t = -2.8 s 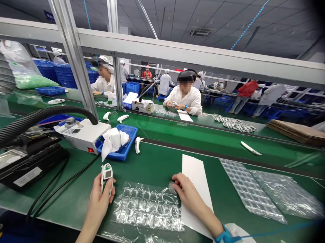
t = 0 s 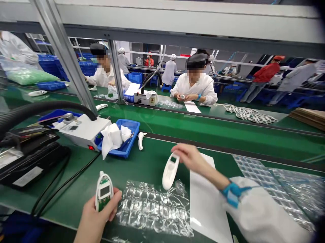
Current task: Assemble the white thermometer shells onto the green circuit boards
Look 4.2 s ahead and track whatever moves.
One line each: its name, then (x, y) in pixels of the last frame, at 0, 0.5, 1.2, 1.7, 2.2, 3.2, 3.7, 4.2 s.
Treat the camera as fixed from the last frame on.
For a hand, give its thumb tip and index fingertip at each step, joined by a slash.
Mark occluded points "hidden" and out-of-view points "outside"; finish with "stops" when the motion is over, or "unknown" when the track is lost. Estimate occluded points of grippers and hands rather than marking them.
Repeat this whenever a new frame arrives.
thermometer body with green circuit board: (104, 192) outside outside outside outside outside outside outside
white thermometer front shell: (171, 171) outside outside outside hidden hidden hidden hidden
left hand: (122, 193)/(119, 194) outside outside outside outside outside outside outside
right hand: (176, 150)/(174, 152) (163, 191)/(162, 195) (158, 214)/(160, 228) (143, 223)/(144, 237) (137, 238)/outside outside outside outside

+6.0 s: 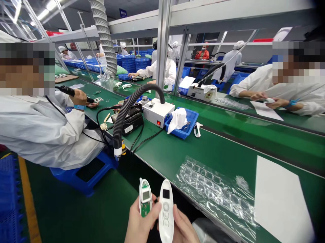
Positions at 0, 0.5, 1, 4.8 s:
thermometer body with green circuit board: (145, 198) (142, 192) (138, 186) hidden
white thermometer front shell: (166, 211) (159, 201) (153, 191) hidden
white wiping cloth: (178, 119) (178, 119) (179, 121) (212, 142)
right hand: (174, 204)/(163, 203) (183, 130)/(180, 126) (181, 116)/(184, 123) (218, 131)/(215, 131)

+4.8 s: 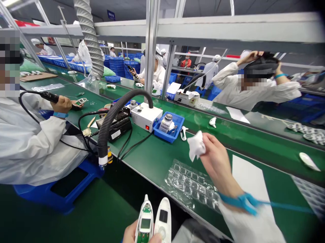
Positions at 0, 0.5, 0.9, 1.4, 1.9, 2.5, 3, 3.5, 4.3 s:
thermometer body with green circuit board: hidden hidden hidden (226, 195) (269, 214) (285, 210) outside outside outside
white thermometer front shell: hidden hidden hidden (223, 213) (257, 226) (245, 214) (281, 221) (324, 230) (303, 205)
white wiping cloth: (197, 145) (180, 133) stops
right hand: (201, 135)/(199, 135) (186, 122)/(182, 121) (183, 113)/(179, 115) (218, 214)/(197, 207) (231, 226)/(217, 209) (207, 229)/(202, 210) unknown

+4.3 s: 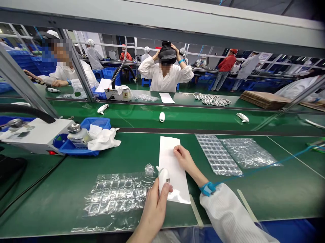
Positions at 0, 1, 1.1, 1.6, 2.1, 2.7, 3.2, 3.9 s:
thermometer body with green circuit board: (163, 181) (94, 241) (93, 242) (78, 238) (121, 153) (150, 109) stops
white thermometer front shell: (166, 182) (129, 220) (129, 220) (122, 214) (139, 150) (165, 113) stops
white wiping cloth: (104, 139) (104, 139) (104, 139) (104, 139) (104, 139) (96, 133) (77, 104) (85, 122)
left hand: (168, 182)/(170, 186) (136, 192)/(149, 209) (137, 191)/(150, 209) (141, 197)/(145, 210) (120, 167)/(124, 160) (84, 125)/(88, 118) (69, 97)/(68, 91) (72, 104)/(72, 104)
right hand: (175, 151)/(175, 153) (144, 191)/(144, 201) (144, 191)/(144, 200) (141, 190)/(143, 194) (151, 140)/(151, 142) (170, 128)/(170, 126) (176, 139)/(175, 136) (180, 144)/(179, 141)

